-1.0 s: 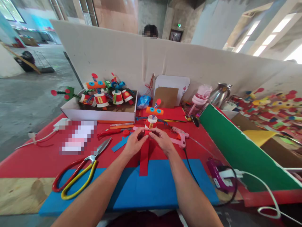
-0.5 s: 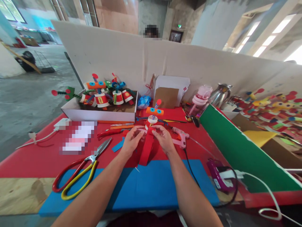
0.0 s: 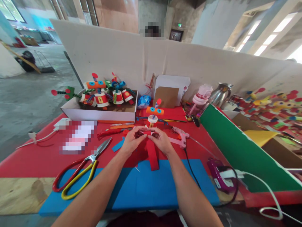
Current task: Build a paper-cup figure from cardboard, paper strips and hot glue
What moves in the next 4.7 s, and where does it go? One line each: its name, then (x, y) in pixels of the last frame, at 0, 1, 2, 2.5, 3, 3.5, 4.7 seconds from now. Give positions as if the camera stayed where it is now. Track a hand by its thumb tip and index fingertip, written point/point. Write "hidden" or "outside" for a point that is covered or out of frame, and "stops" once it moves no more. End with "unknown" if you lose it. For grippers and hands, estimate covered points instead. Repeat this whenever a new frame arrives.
red paper strip with rolled end: (151, 149) (150, 145) (141, 139) (152, 146) (147, 131) (159, 126) (157, 131)
left hand: (148, 135)/(147, 129) (146, 131)/(142, 131) (150, 137)/(149, 134) (149, 137)/(144, 139) (147, 133)/(141, 137) (157, 144)/(154, 145) (157, 144)/(156, 143)
right hand: (147, 136)/(146, 130) (146, 136)/(145, 136) (150, 132)/(148, 135) (151, 135)/(150, 130) (161, 128)/(160, 130) (157, 136)/(157, 139) (161, 140)/(160, 141)

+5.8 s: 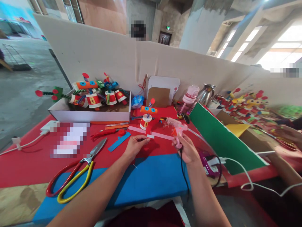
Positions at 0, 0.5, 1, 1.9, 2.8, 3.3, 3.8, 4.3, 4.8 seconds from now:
pink hot glue gun: (177, 127) (171, 131) (165, 136) (163, 136) (165, 136) (166, 136) (167, 137) (169, 136) (177, 129)

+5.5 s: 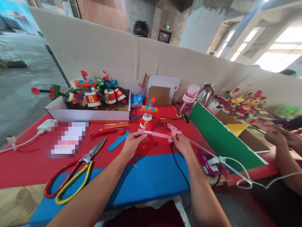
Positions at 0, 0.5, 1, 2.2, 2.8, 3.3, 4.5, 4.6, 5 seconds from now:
red paper strip with rolled end: (151, 125) (145, 125) (148, 125) (149, 127) (147, 129) (146, 129) (145, 131) (145, 131) (140, 124)
left hand: (148, 134)/(147, 135) (145, 131)/(143, 131) (147, 133)/(145, 133) (148, 134)/(145, 135) (146, 132)/(143, 135) (146, 132)/(143, 133) (145, 132)/(142, 135) (146, 133)/(142, 135) (141, 128)/(137, 129)
right hand: (173, 135)/(174, 142) (151, 122)/(147, 129) (149, 128)/(150, 133) (148, 128)/(149, 134) (148, 129)/(148, 134) (147, 131)/(147, 132) (144, 133)/(147, 135) (144, 133)/(147, 135) (143, 135)/(142, 145)

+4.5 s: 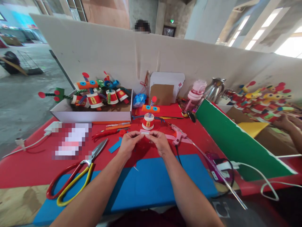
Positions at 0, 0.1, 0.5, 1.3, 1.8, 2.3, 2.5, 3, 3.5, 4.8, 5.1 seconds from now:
red paper strip with rolled end: (146, 132) (146, 132) (140, 125) (151, 130) (147, 129) (141, 124) (143, 130) (143, 146) (158, 132) (134, 128) (135, 132)
left hand: (146, 134)/(143, 136) (146, 134)/(143, 137) (140, 130)/(138, 131) (149, 139)/(146, 138) (146, 135)/(143, 139) (144, 135)/(141, 137) (144, 136)/(141, 137) (144, 133)/(141, 136) (143, 131)/(143, 133) (145, 133)/(143, 139) (146, 134)/(144, 137)
right hand: (145, 135)/(148, 137) (145, 135)/(148, 137) (143, 137)/(142, 147) (150, 129)/(150, 135) (148, 132)/(151, 140) (141, 141)/(142, 134) (142, 139)/(141, 133) (145, 137)/(143, 132) (149, 134)/(149, 134) (147, 134)/(148, 130) (147, 134)/(148, 130)

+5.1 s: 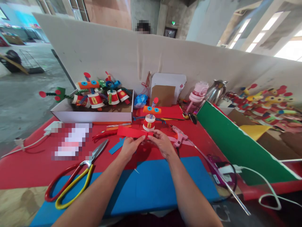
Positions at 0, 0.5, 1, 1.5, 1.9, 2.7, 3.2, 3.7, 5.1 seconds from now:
red paper strip with rolled end: (136, 133) (140, 138) (154, 150) (148, 151) (144, 148) (141, 144) (158, 130) (144, 128) (151, 144)
left hand: (147, 135)/(145, 139) (148, 140)/(147, 138) (146, 135)/(147, 135) (145, 138)/(147, 138) (143, 136)/(146, 136) (139, 131)/(140, 131) (120, 129)/(123, 127) (152, 130)/(153, 134) (145, 137)/(150, 136)
right hand: (148, 136)/(149, 132) (151, 132)/(155, 130) (151, 134)/(151, 129) (150, 132)/(147, 130) (152, 132)/(153, 132) (150, 135)/(151, 134) (155, 130)/(159, 130) (154, 131)/(156, 131) (151, 136)/(153, 134)

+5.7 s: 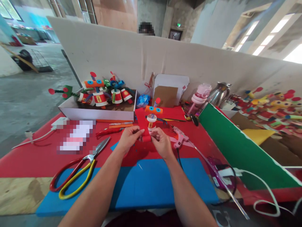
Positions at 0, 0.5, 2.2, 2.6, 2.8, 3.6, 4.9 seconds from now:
red paper strip with rolled end: (143, 125) (147, 125) (141, 132) (137, 135) (136, 136) (133, 142) (136, 151)
scissors with red and yellow handles: (85, 163) (85, 163) (83, 163) (93, 172) (99, 170) (103, 175) (106, 174)
left hand: (146, 130)/(142, 137) (148, 132)/(144, 136) (68, 175)/(80, 157) (87, 177)/(96, 162) (91, 178)/(103, 160) (99, 179)/(113, 167) (99, 178)/(112, 164)
right hand: (149, 137)/(150, 135) (152, 138)/(149, 138) (146, 140)/(146, 134) (143, 145)/(143, 135) (143, 146)/(142, 136) (140, 151)/(138, 138) (140, 151)/(138, 139)

